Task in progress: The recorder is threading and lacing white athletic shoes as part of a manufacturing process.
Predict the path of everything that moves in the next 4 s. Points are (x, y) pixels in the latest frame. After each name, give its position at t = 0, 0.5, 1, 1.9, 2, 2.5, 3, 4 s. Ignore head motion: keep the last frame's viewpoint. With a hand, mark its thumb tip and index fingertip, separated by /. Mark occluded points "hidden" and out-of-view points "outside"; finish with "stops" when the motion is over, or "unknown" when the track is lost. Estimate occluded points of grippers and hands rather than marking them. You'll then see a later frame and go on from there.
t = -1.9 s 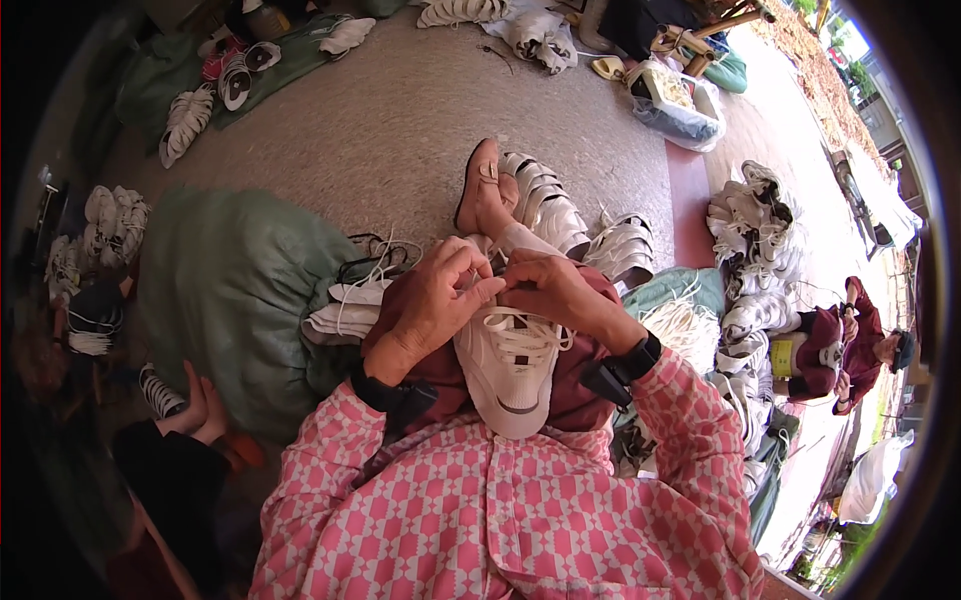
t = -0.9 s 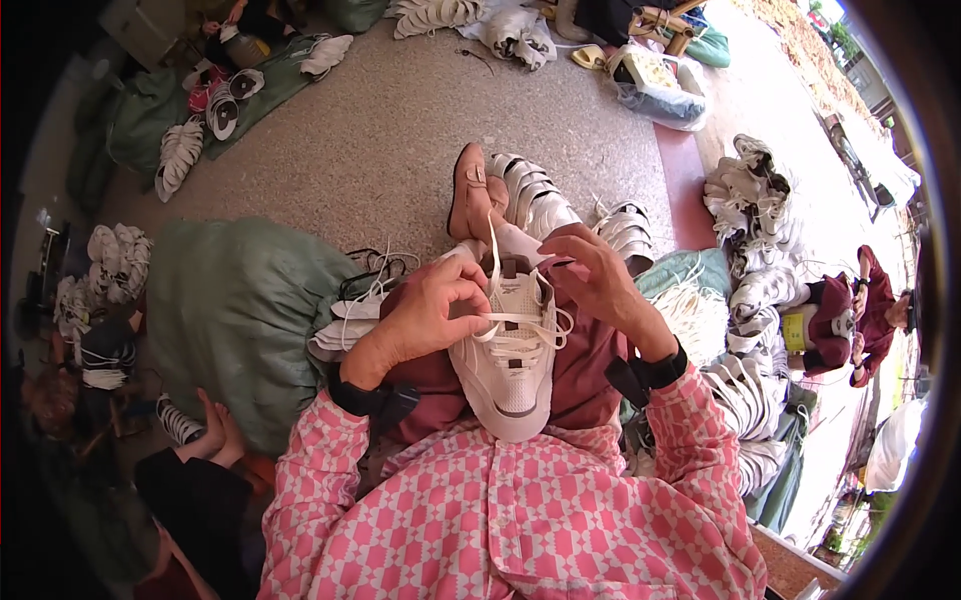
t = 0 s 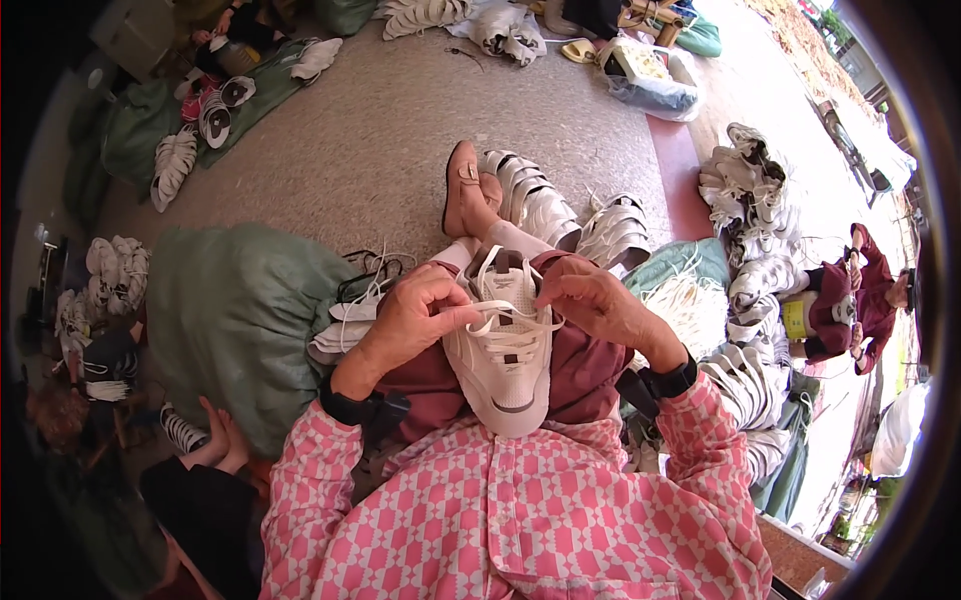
left hand: (474, 316)/(464, 310) (487, 326)/(474, 315) (477, 347)/(466, 329) (480, 374)/(477, 354) (500, 375)/(499, 358) (450, 304)/(456, 289) (465, 334)/(464, 330) (467, 372)/(456, 360)
right hand: (562, 305)/(543, 305) (559, 330)/(546, 318) (570, 324)/(566, 302) (526, 351)/(550, 320) (526, 348)/(551, 319) (527, 350)/(553, 329) (528, 349)/(554, 325) (528, 346)/(557, 321)

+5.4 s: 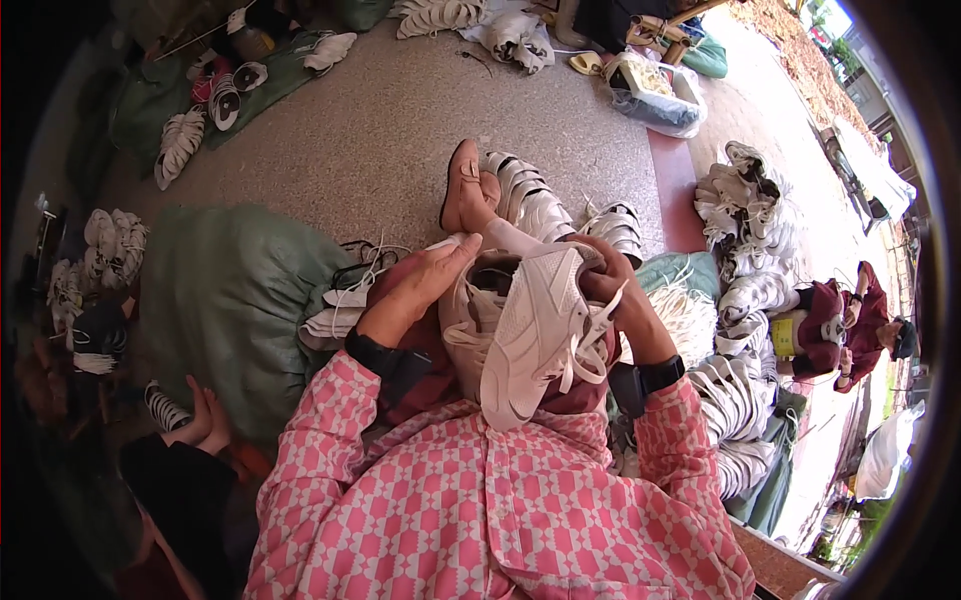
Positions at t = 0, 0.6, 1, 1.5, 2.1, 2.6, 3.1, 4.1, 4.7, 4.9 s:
white laced shoe upper: (538, 330) (495, 336) (577, 302) (659, 314) (601, 270) (608, 263) (616, 250) stops
white shoelace: (589, 337) (468, 374) (487, 307) hidden hidden hidden hidden hidden hidden hidden
white unlaced shoe upper: (470, 330) (480, 331) (486, 332) (494, 334) (497, 326) (494, 323) (501, 332) (503, 333) (501, 337) (500, 347)
left hand: (481, 236)/(479, 253) (443, 297)/(464, 254) (464, 220)/(491, 204) (510, 333)/(502, 274) (499, 344)/(494, 286) (499, 344)/(493, 288) (511, 335)/(508, 278) (325, 336)/(327, 336) (439, 303)/(443, 292) (501, 335)/(497, 298)
right hand: (578, 274)/(571, 245) (528, 280)/(513, 237) (566, 319)/(548, 275) (660, 314)/(660, 308) (585, 274)/(580, 287) (593, 271)/(593, 288) (600, 272)/(598, 285) (515, 272)/(503, 265) (509, 261)/(497, 257) (529, 250)/(511, 247)

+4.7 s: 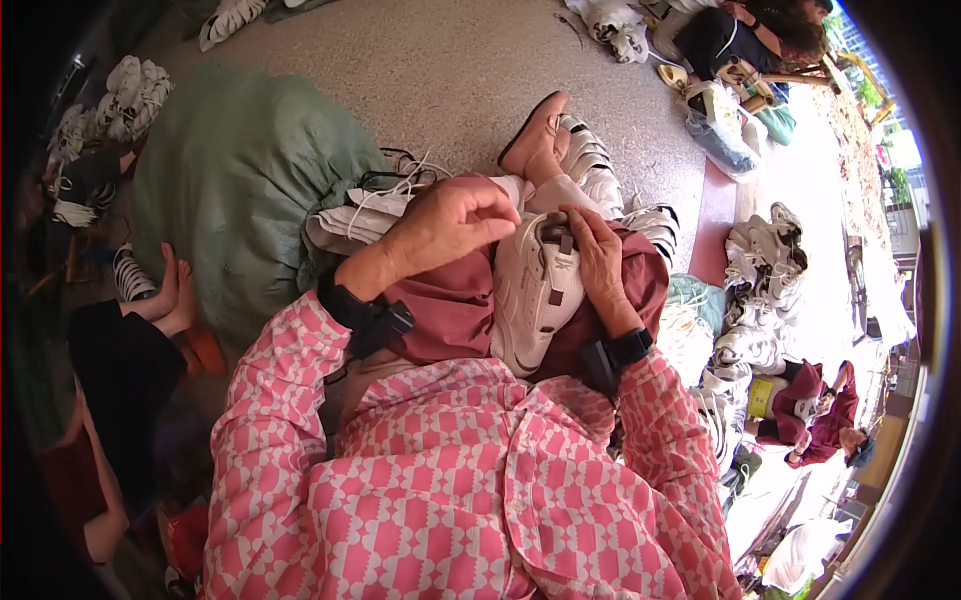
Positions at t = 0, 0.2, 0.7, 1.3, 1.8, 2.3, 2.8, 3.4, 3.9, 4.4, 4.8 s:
white unlaced shoe upper: (538, 291) (547, 311) (550, 300) (546, 307) (552, 295) (536, 308) (536, 283) stops
small stack of white shoe uppers: (348, 225) (348, 225) (348, 225) (348, 225) (348, 225) (348, 225) (360, 233) (367, 237) (381, 236) (374, 258) (342, 265)
left hand: (506, 228)/(512, 220) (553, 286)/(560, 247) (549, 258)/(550, 198) (550, 284)/(560, 208) (553, 254)/(542, 206) (578, 247)/(591, 235) (304, 244)/(306, 233) (314, 241)/(318, 233) (367, 241)/(360, 237) (347, 279)/(350, 247) (302, 261)/(302, 264)
right hand: (573, 216)/(560, 210) (595, 214)/(573, 205) (601, 262)/(578, 240) (568, 214)/(567, 194) (606, 220)/(569, 204) (602, 241)/(581, 217) (588, 247)/(591, 224) stops

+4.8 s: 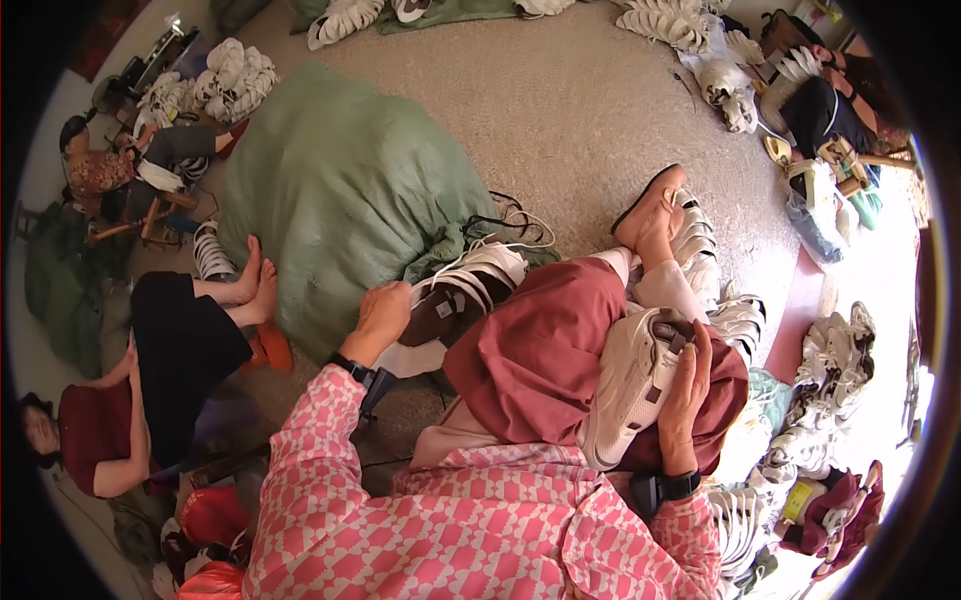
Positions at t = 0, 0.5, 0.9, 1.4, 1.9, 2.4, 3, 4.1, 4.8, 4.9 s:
white unlaced shoe upper: (637, 384) (639, 398) (611, 467) (611, 467) hidden hidden hidden hidden hidden hidden
small stack of white shoe uppers: (443, 307) (410, 150) (678, 357) (649, 364) (646, 392) (631, 391) (645, 395) (636, 371) (640, 372) (644, 374)
left hand: (404, 295)/(403, 297) (267, 155)/(260, 115) (651, 396)/(674, 376) (641, 260)/(638, 258) (687, 299)/(684, 276) (655, 314)/(667, 294) (665, 358)/(676, 298) (639, 354)/(663, 273) (645, 372)/(664, 278) (650, 376)/(669, 281)
right hand: (693, 349)/(698, 322) (676, 334)/(685, 310) (754, 348)/(734, 307) (702, 296)/(681, 271) (697, 323)/(685, 295) (686, 350)/(680, 313) (718, 339)/(701, 304) (656, 422)/(657, 412) (667, 414)/(663, 416) (670, 415)/(665, 421)

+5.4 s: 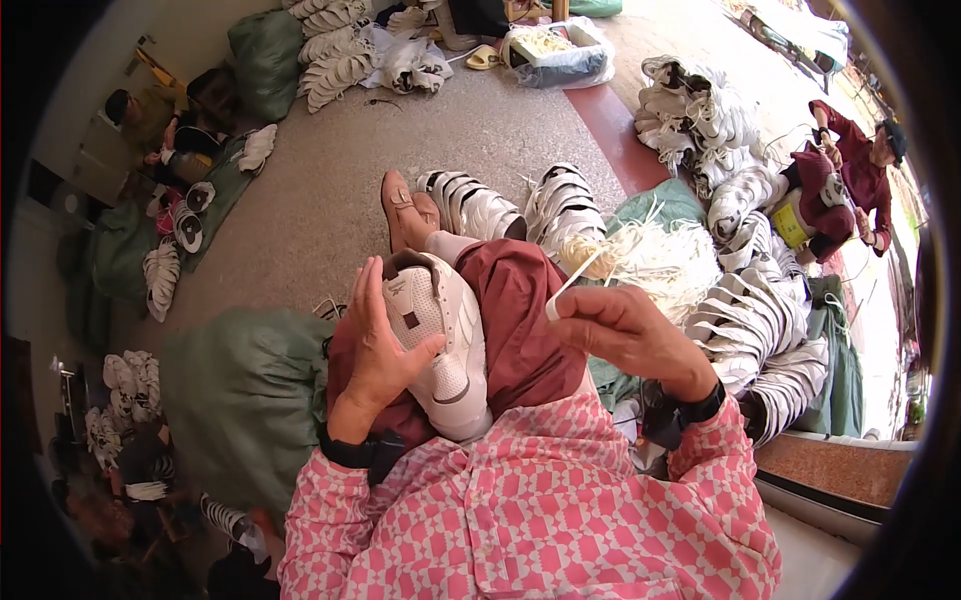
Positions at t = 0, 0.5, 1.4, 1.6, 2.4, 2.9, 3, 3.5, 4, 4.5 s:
white shoelace: (575, 276) (448, 384) (411, 366) (412, 375) (427, 343) (406, 343) (440, 329) (453, 326) (436, 354) (424, 369)
bundle of white shoelaces: (664, 264) (664, 264) (648, 269) (651, 270) (680, 237) (659, 291) stops
left hand: (445, 339)/(383, 263) (234, 470)/(265, 483) (210, 437)/(217, 422) (223, 443)/(233, 428) (241, 408)/(256, 397) (279, 396)/(301, 408) (300, 393)/(321, 407) (341, 408)/(361, 423) (414, 442)/(436, 449) (220, 408)/(251, 443)
right hand: (562, 324)/(547, 331) (565, 338)/(536, 339) (558, 311)/(555, 305) (546, 308)/(544, 301) (707, 214)/(710, 197) (587, 357)/(574, 338) (684, 551)/(666, 554) outside (432, 471)/(419, 440) (599, 299)/(591, 338)

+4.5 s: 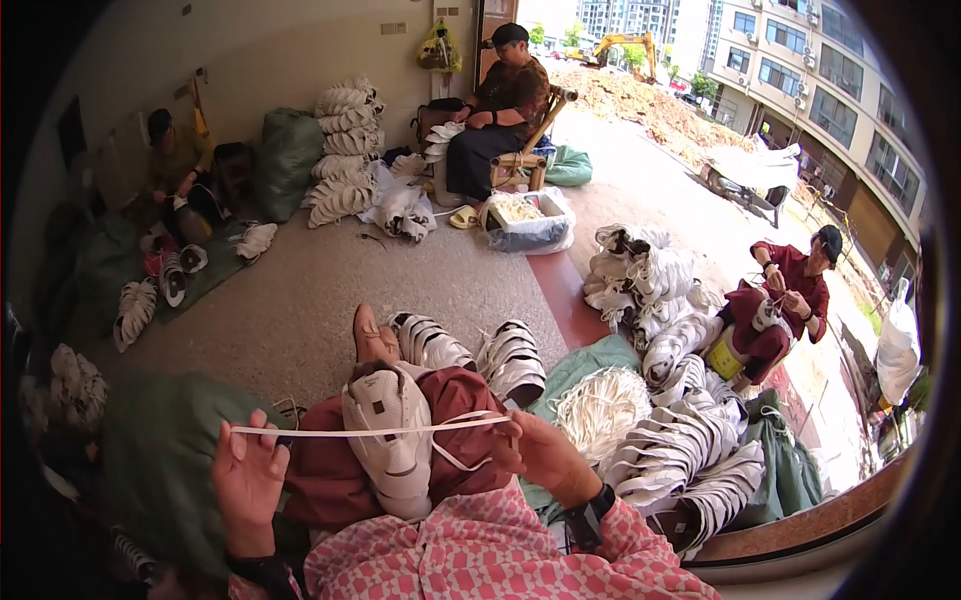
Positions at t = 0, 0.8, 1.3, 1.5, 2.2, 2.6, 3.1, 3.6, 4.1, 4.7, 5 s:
white shoelace: (393, 430) (430, 507) (421, 530) (411, 530) (413, 529) (410, 529) (406, 530) (405, 529) (398, 529) (389, 518) (383, 521)
left hand: (218, 420)/(237, 455) (157, 455)/(166, 443) (194, 408)/(219, 411) (364, 438)/(364, 430) (393, 444)/(389, 433) (394, 445)/(389, 435) (390, 447)/(380, 432) (390, 447)/(384, 438) (217, 459)/(218, 460) (222, 449)/(218, 445) (194, 450)/(195, 445)
right hand: (524, 407)/(517, 433) (739, 407)/(730, 400) (685, 372)/(689, 359) (496, 395)/(495, 388) (416, 441)/(415, 437) (406, 443)/(403, 437) (408, 441)/(404, 436) (404, 442)/(402, 435) (479, 471)/(482, 454) (501, 488)/(496, 472) (449, 460)/(450, 442)

